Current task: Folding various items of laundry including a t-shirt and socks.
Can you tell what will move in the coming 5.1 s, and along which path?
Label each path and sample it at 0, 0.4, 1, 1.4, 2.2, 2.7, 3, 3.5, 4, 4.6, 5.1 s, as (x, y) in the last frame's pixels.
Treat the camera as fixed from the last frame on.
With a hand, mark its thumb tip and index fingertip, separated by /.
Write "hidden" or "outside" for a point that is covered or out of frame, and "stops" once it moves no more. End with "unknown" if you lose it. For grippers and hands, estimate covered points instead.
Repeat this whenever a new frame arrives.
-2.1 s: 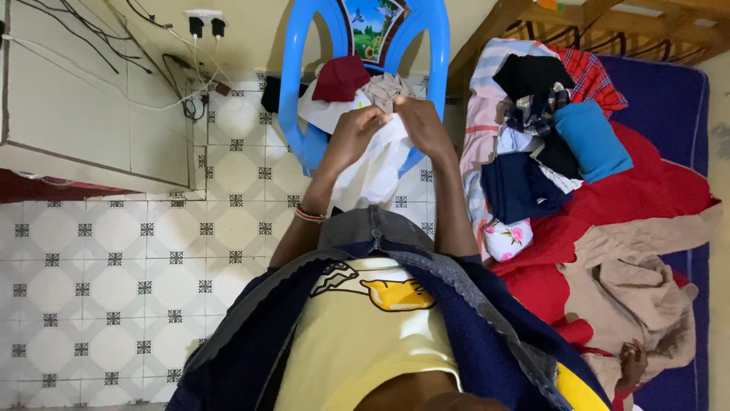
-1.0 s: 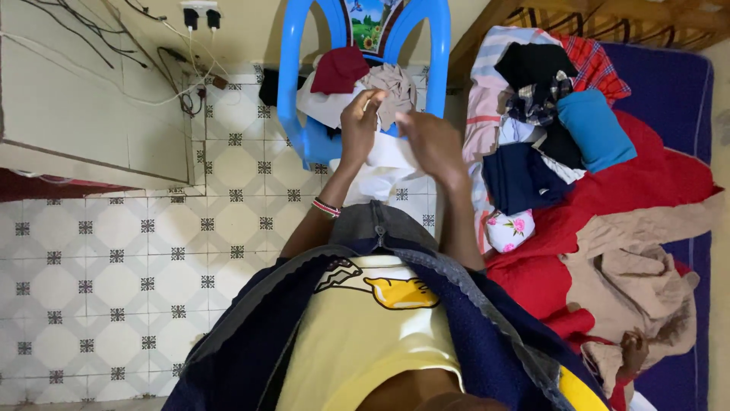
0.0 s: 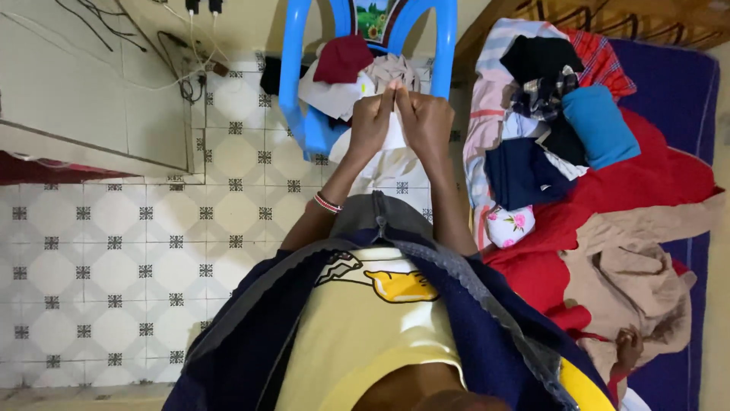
white collared shirt: (386, 154) (390, 154) (381, 151) (389, 158) (393, 153) (367, 149) (372, 145) (371, 151) (377, 141) (370, 152) (365, 154)
left hand: (394, 92)/(389, 113) (370, 86)/(358, 111) (368, 88)/(365, 118) (388, 94)/(378, 126) (398, 111)/(388, 118) (366, 131)/(355, 117) (374, 125)/(369, 119) (384, 136)/(379, 128) (377, 127)/(374, 120) (387, 133)/(389, 120) (383, 125)/(382, 122)
right hand: (397, 91)/(407, 116) (428, 90)/(435, 122) (422, 88)/(421, 121) (416, 89)/(413, 127) (444, 97)/(418, 125) (405, 152)/(397, 126) (411, 127)/(403, 115) (394, 143)/(390, 138) (403, 130)/(409, 120) (391, 134)/(390, 123) (387, 144)/(389, 138)

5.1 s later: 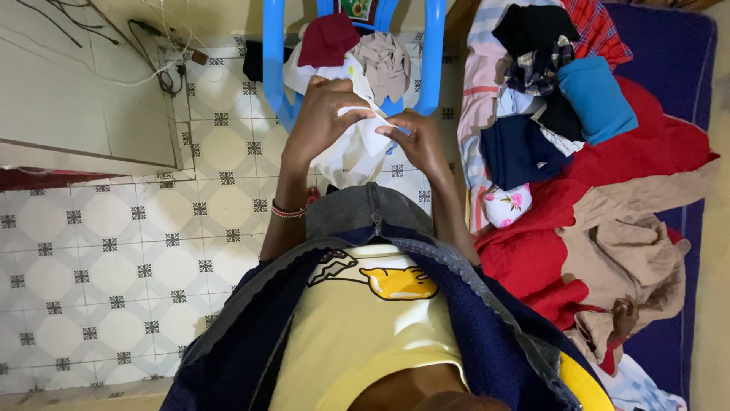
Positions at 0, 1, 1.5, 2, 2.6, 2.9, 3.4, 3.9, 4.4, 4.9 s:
white collared shirt: (356, 146) (373, 126) (391, 128) (391, 128) (395, 123) (393, 116) (410, 113) (362, 98) (355, 98) (367, 101)
left hand: (373, 116)/(372, 113) (368, 110)/(363, 92) (377, 105)/(379, 94) (384, 91)/(391, 83) (364, 99)/(352, 85) (339, 73)/(337, 73) (400, 145)/(395, 87) (350, 116)/(350, 97) (325, 130)/(331, 102) (329, 107)/(332, 87)
right hand: (379, 135)/(381, 128) (398, 124)/(396, 118) (414, 136)/(411, 127) (403, 131)/(399, 127) (463, 90)/(454, 92) (453, 92)/(444, 92) (447, 94)/(444, 89) (464, 78)/(446, 69) (413, 98)/(409, 91) (437, 85)/(433, 88)

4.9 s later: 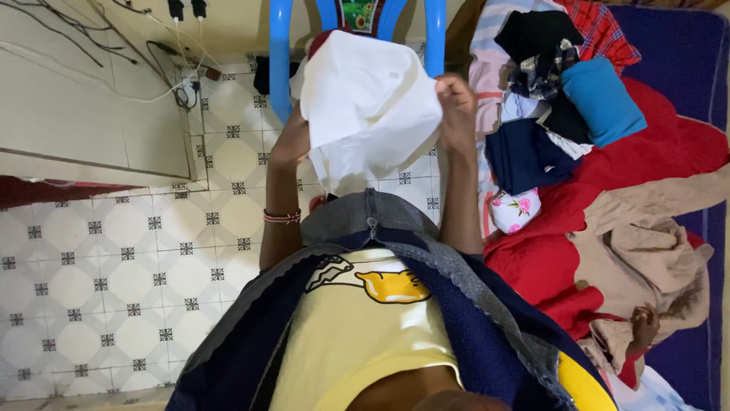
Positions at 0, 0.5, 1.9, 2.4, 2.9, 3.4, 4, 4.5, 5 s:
white collared shirt: (367, 105) (369, 120) (397, 126) (382, 111) (373, 118) (373, 125) (368, 129) (357, 117) (351, 111)
left hand: (330, 112)/(333, 93) (305, 105)/(307, 84) (385, 124)/(391, 108) (380, 109)/(380, 90) (364, 101)/(375, 97) (364, 102)/(370, 93) (356, 104)/(361, 94) (316, 90)/(313, 80) (304, 76)/(301, 67)
right hand: (436, 86)/(432, 89) (431, 79)/(424, 88) (445, 70)/(439, 73) (384, 108)/(396, 98) (369, 133)/(383, 115) (369, 140)/(383, 125) (383, 130)/(388, 118) (410, 103)/(409, 102) (406, 119)/(407, 102)

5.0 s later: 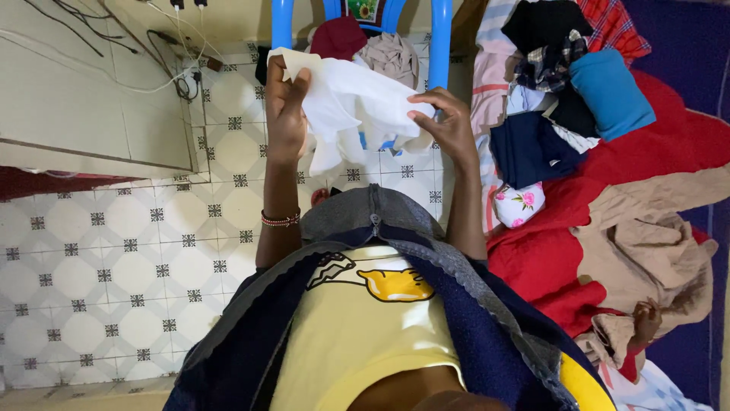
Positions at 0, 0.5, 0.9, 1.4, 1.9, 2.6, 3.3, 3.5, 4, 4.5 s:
white collared shirt: (354, 108) (349, 109) (352, 104) (341, 116) (320, 115) (337, 107) (373, 72) (374, 79) (381, 86) (367, 87)
left hand: (305, 73)/(303, 63) (302, 75)/(298, 60) (289, 72)/(281, 63) (289, 72)/(281, 63) (293, 76)/(284, 64) (241, 73)/(234, 66) (241, 70)/(236, 66) (246, 74)/(237, 66) (298, 75)/(270, 49) (277, 84)/(255, 95)
right hand: (409, 117)/(411, 100) (405, 110)/(410, 103) (423, 98)/(422, 97) (436, 89)/(434, 88) (372, 128)/(371, 119) (424, 97)/(421, 91) (506, 39)/(501, 47) (513, 38)/(507, 50) (512, 49)/(504, 37) (489, 44)/(482, 26)

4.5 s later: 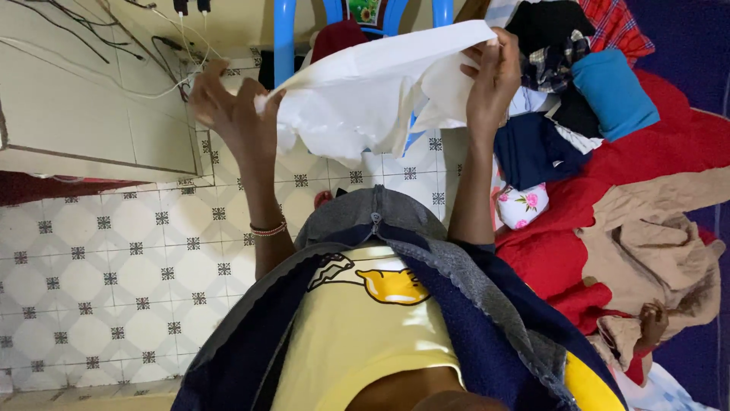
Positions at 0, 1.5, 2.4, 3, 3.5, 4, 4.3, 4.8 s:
white collared shirt: (371, 89) (378, 99) (381, 91) (350, 139) (351, 128) (325, 116) (314, 95) (348, 101)
left hand: (283, 87)/(261, 97) (355, 135)/(351, 96) (381, 141)/(365, 122) (328, 117)/(334, 106) (293, 111)/(293, 100) (222, 92)/(241, 81) (190, 87)/(208, 71) (197, 80)/(211, 68)
right hand: (493, 46)/(485, 29) (458, 47)/(448, 32) (436, 51)/(427, 44) (383, 129)/(380, 119) (450, 70)/(438, 74) (453, 113)/(456, 102) (498, 77)/(488, 85) (514, 85)/(485, 80)

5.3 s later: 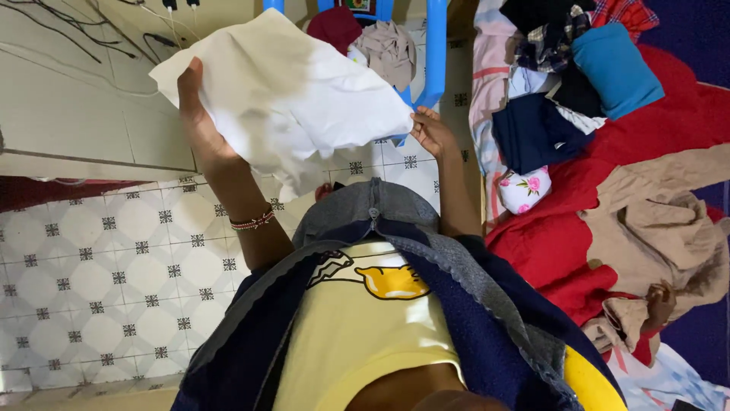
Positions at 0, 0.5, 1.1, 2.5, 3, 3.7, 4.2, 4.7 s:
white collared shirt: (285, 97) (297, 94) (303, 110) (356, 128) (347, 127) (376, 129) (377, 137) (363, 109)
left hand: (241, 96)/(203, 63) (191, 75)/(204, 61) (188, 78)/(199, 63) (266, 59)/(272, 44) (346, 74)/(345, 56) (358, 86)/(380, 45) (381, 101)/(400, 92) (354, 61)/(357, 43)
right hand: (414, 113)/(418, 110) (421, 100)/(413, 104) (437, 98)/(431, 94) (463, 116)/(475, 116) (355, 119)/(351, 100) (387, 100)/(388, 103) (411, 72)/(410, 52) (387, 134)/(396, 95)

